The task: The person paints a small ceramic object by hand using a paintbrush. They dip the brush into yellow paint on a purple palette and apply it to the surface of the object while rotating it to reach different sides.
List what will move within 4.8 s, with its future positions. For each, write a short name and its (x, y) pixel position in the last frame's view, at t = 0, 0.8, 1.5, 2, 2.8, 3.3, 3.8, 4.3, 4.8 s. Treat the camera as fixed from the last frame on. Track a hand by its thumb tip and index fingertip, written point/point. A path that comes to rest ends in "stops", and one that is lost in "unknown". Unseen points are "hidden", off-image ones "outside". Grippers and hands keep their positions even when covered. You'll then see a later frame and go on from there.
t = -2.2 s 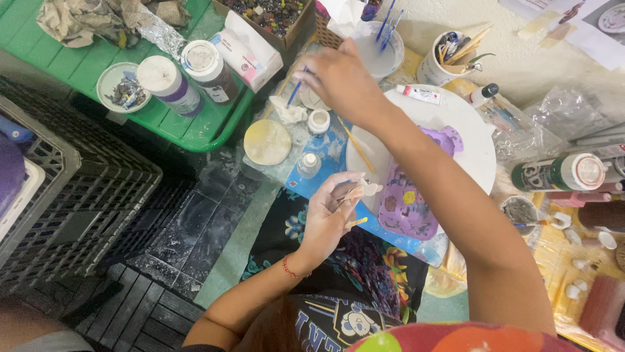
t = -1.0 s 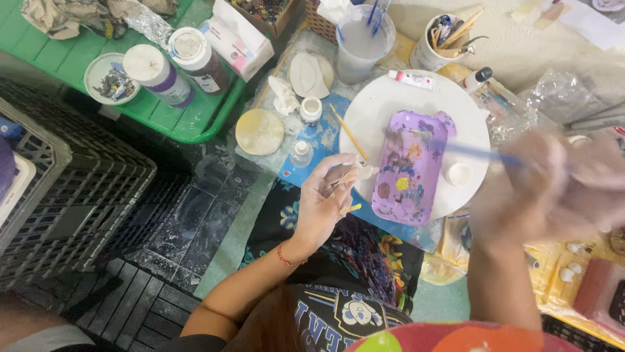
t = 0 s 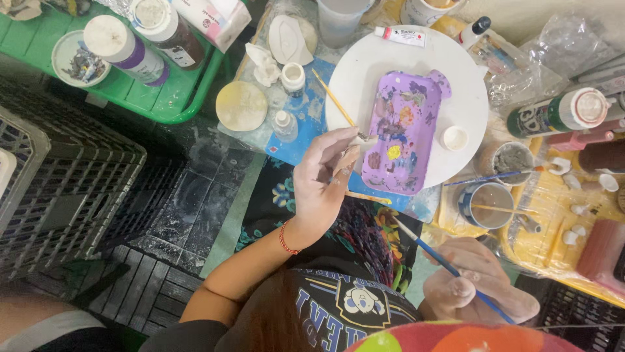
blue-handled paintbrush: (453, 271) (447, 267) (443, 271) (428, 277) (481, 262) (470, 252) (469, 250) (480, 250) (446, 245)
small white ceramic piece: (364, 143) (365, 147) (365, 147) (366, 147) (370, 148) (373, 150) stops
yellow-handled paintbrush: (359, 196) (363, 197) (363, 198) (364, 198) (361, 203) (362, 206) (361, 207) (356, 204) (343, 200)
left hand: (352, 159)/(350, 131) (353, 165)/(353, 136) (352, 167)/(352, 137) (356, 164)/(353, 136) (354, 166)/(356, 136) stops
right hand: (463, 270)/(477, 265) (459, 277)/(497, 274) (436, 280)/(451, 279) (425, 285)/(430, 270) (490, 255)/(495, 254) (482, 244)/(485, 250) (478, 241)/(478, 248) (496, 247)/(489, 257) (457, 245)/(464, 243)

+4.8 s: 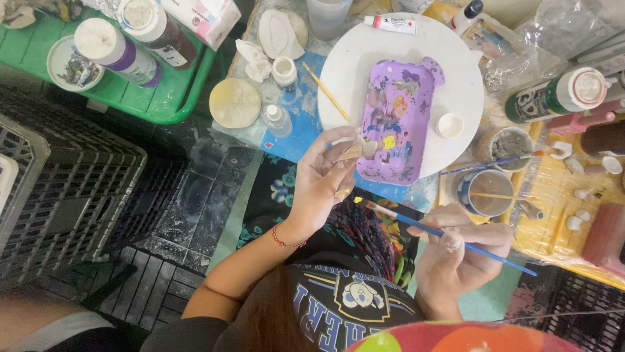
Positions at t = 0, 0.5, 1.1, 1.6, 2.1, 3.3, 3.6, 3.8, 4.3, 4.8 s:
blue-handled paintbrush: (444, 236) (440, 234) (489, 248) (524, 243) (509, 218) (413, 189) (413, 190) (413, 190) (414, 195) (413, 195)
right hand: (455, 235)/(463, 233) (449, 233)/(457, 230) (505, 250)/(511, 246) (531, 238)/(530, 248) (514, 214)/(513, 221) (406, 183)/(420, 183) (406, 186)/(419, 186) (406, 187)/(419, 188) stops

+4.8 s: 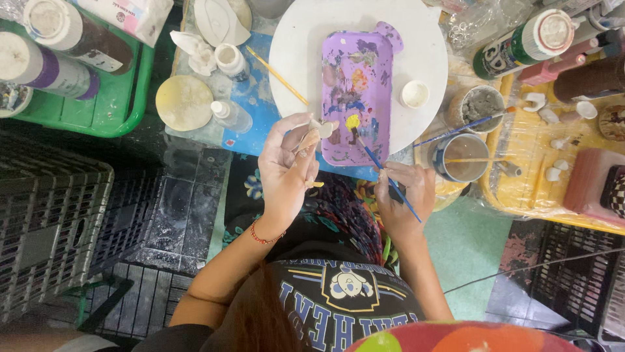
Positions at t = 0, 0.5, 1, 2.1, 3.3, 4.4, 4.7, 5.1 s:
blue-handled paintbrush: (387, 176) (408, 171) (427, 182) outside (421, 177) (426, 182) (432, 184) (431, 183)
small white ceramic piece: (325, 129) (325, 127) (327, 128) (306, 95) (337, 116) stops
yellow-handled paintbrush: (314, 184) (314, 182) (317, 179) (305, 139) (337, 167) stops
left hand: (314, 140)/(308, 119) (312, 140)/(307, 118) (316, 140)/(310, 118) (302, 112)/(296, 85) (323, 131)/(324, 107) stops
right hand: (381, 170)/(391, 172) (418, 164)/(421, 171) (449, 181)/(445, 192) outside (443, 171)/(442, 182) (444, 177)/(445, 186) (456, 179)/(453, 191) (456, 181)/(450, 193)

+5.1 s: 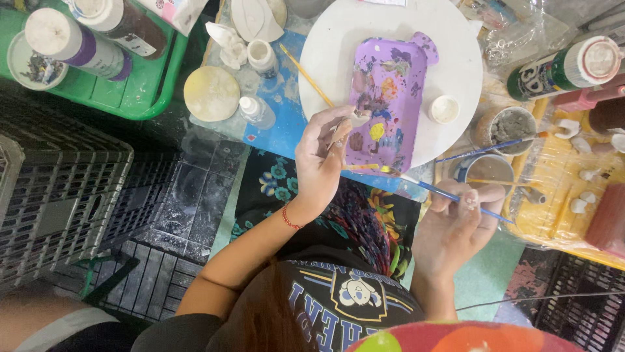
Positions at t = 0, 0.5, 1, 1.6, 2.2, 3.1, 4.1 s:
blue-handled paintbrush: (447, 195) (442, 214) (442, 206) (452, 203) (422, 169) (495, 152) (429, 196)
small white ceramic piece: (359, 117) (359, 117) (362, 118) (360, 119) (358, 125) (349, 147) (355, 153)
yellow-handled paintbrush: (356, 167) (358, 158) (360, 158) (359, 159) (371, 169) (445, 71) (445, 71)
left hand: (346, 131)/(347, 109) (348, 130)/(348, 109) (350, 131)/(349, 107) (348, 135)/(349, 109) (347, 136)/(340, 102) (338, 163)/(342, 132) (348, 172)/(347, 138)
right hand: (473, 196)/(465, 207) (460, 219)/(471, 219) (465, 211)/(469, 215) (478, 208)/(472, 216) (363, 172)/(401, 196) (512, 156)/(472, 138) (426, 192)/(435, 192)

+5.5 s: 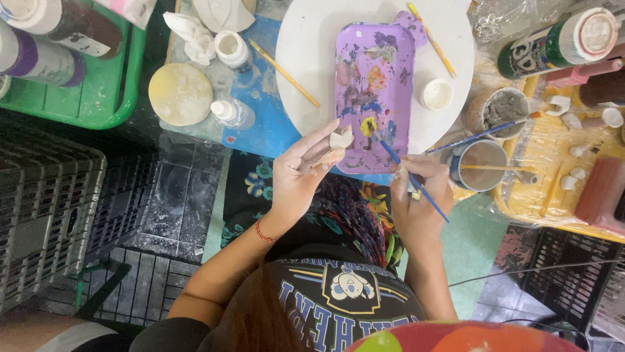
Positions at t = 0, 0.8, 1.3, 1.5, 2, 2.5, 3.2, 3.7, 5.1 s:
blue-handled paintbrush: (408, 173) (406, 180) (417, 189) (421, 196) (429, 199) (423, 203) (419, 212) (417, 207) (417, 202)
small white ceramic piece: (341, 139) (342, 139) (339, 132) (348, 129) (355, 130) (356, 131) (355, 129) (355, 130) (357, 111)
left hand: (335, 159)/(332, 123) (337, 159)/(333, 122) (332, 154)/(329, 116) (338, 155)/(341, 114) (346, 148)/(356, 115) (347, 148)/(359, 112) (345, 149)/(356, 113) (344, 149)/(356, 111) (349, 130)/(353, 97)
right hand: (401, 171)/(410, 167) (397, 173)/(408, 169) (409, 182)/(416, 175) (409, 186)/(417, 183) (420, 195)/(434, 189) (411, 195)/(422, 190) (406, 202)/(413, 204) (399, 193)/(407, 195) (403, 190)/(415, 186)

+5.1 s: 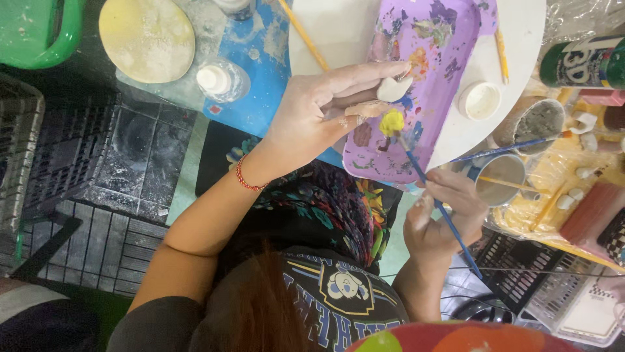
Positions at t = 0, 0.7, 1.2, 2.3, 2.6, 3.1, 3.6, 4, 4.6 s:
blue-handled paintbrush: (437, 203) (456, 195) (453, 200) (544, 196) (600, 296) outside (562, 343) outside (582, 347)
small white ceramic piece: (394, 89) (396, 88) (395, 90) (398, 117) (424, 193) (535, 323) (556, 343) (541, 324) (547, 325)
left hand: (378, 112)/(395, 71) (381, 111)/(397, 69) (382, 112)/(397, 71) (383, 145)/(398, 94) (406, 221)/(412, 173) (477, 332)/(530, 320) (482, 339)/(582, 347) (475, 319)/(565, 319) (478, 326)/(561, 313)
right hand: (424, 188)/(438, 185) (453, 192)/(456, 183) (451, 190)/(460, 187) (557, 212)/(545, 206) outside outside outside outside outside/(599, 346)

